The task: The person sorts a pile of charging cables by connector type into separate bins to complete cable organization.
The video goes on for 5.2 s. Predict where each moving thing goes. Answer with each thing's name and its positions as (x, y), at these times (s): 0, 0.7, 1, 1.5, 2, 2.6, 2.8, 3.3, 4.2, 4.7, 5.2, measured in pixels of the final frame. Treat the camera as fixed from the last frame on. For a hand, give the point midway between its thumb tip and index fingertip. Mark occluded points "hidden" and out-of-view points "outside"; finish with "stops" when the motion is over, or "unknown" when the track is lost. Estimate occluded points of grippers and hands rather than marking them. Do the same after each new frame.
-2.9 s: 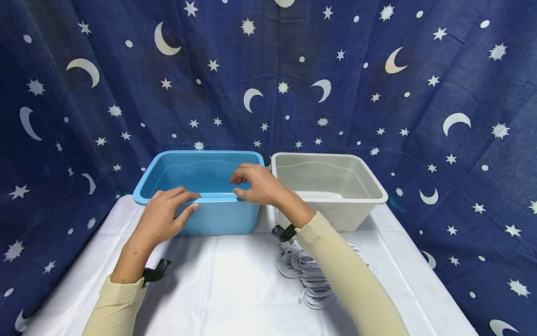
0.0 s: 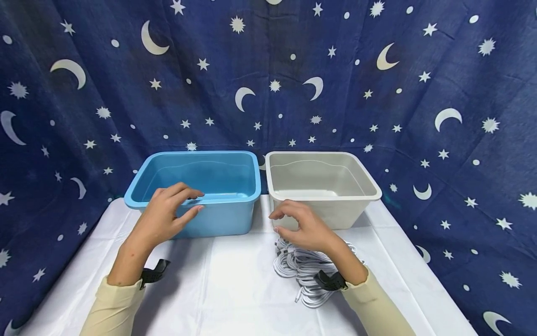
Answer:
coiled white charging cable: (304, 250) (304, 250) (304, 250) (304, 250) (304, 250) (304, 250) (304, 250) (317, 252) (319, 254) (321, 251) (326, 244)
left hand: (203, 204) (239, 202) (255, 203) (277, 202) (290, 201) (294, 199) (296, 198) (301, 199) stops
right hand: (275, 226) (296, 234) (304, 237) (314, 245) (324, 253) (327, 257) (325, 256) (324, 258) (328, 257) (331, 252) (334, 242)

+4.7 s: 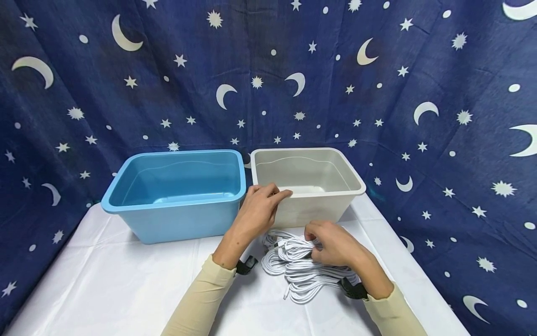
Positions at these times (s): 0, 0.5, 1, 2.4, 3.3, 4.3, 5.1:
coiled white charging cable: (304, 248) (308, 240) (312, 229) (308, 181) hidden hidden hidden
right hand: (317, 248) (320, 238) (325, 228) (321, 180) (316, 182) (324, 205) (321, 241)

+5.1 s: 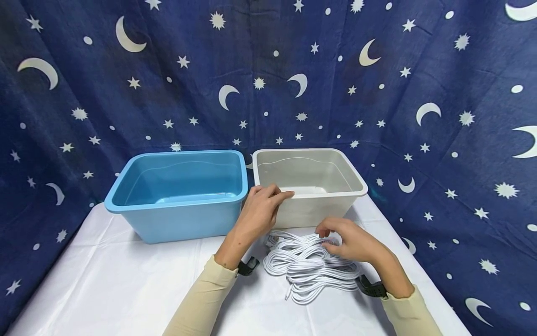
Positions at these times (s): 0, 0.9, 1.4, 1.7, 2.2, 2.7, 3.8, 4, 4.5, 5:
coiled white charging cable: (320, 265) (320, 265) (320, 265) (320, 264) (320, 260) (320, 254) (317, 230) (317, 221) (318, 198) (312, 176)
right hand: (323, 242) (325, 266) (325, 266) (326, 265) (327, 261) (328, 255) (328, 230) (329, 222) (330, 200) (324, 179)

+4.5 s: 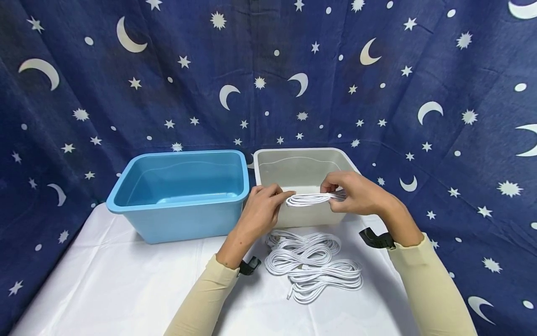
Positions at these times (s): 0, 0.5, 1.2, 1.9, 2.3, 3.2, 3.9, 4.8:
coiled white charging cable: (320, 198) (314, 176) (304, 180) hidden hidden hidden hidden hidden
right hand: (332, 199) (326, 179) (314, 181) (316, 183) (319, 187) (312, 221) (302, 247) (302, 260)

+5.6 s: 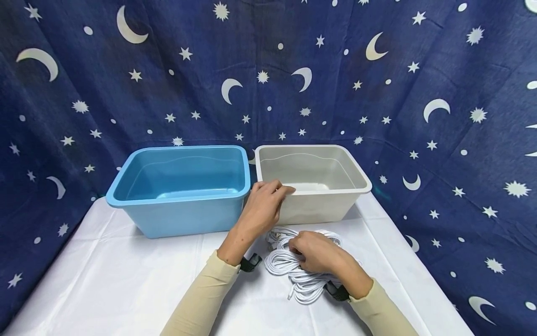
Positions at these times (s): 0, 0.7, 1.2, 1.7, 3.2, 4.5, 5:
coiled white charging cable: (301, 256) (302, 256) (302, 255) (304, 251) (313, 241) (323, 202) (322, 182)
right hand: (305, 261) (305, 262) (305, 260) (308, 255) (318, 238) (333, 201) (331, 182)

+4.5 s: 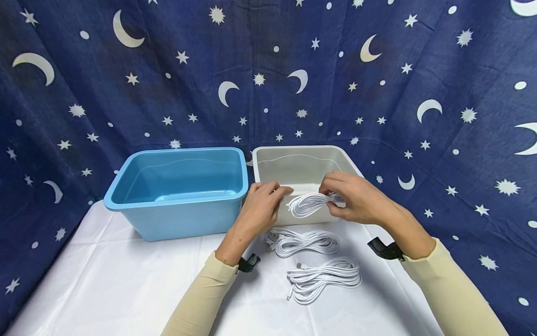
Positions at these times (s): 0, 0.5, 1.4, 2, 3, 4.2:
coiled white charging cable: (320, 203) (319, 182) (307, 168) hidden hidden hidden
right hand: (329, 201) (328, 182) (316, 169) (310, 172) (318, 192) (318, 235)

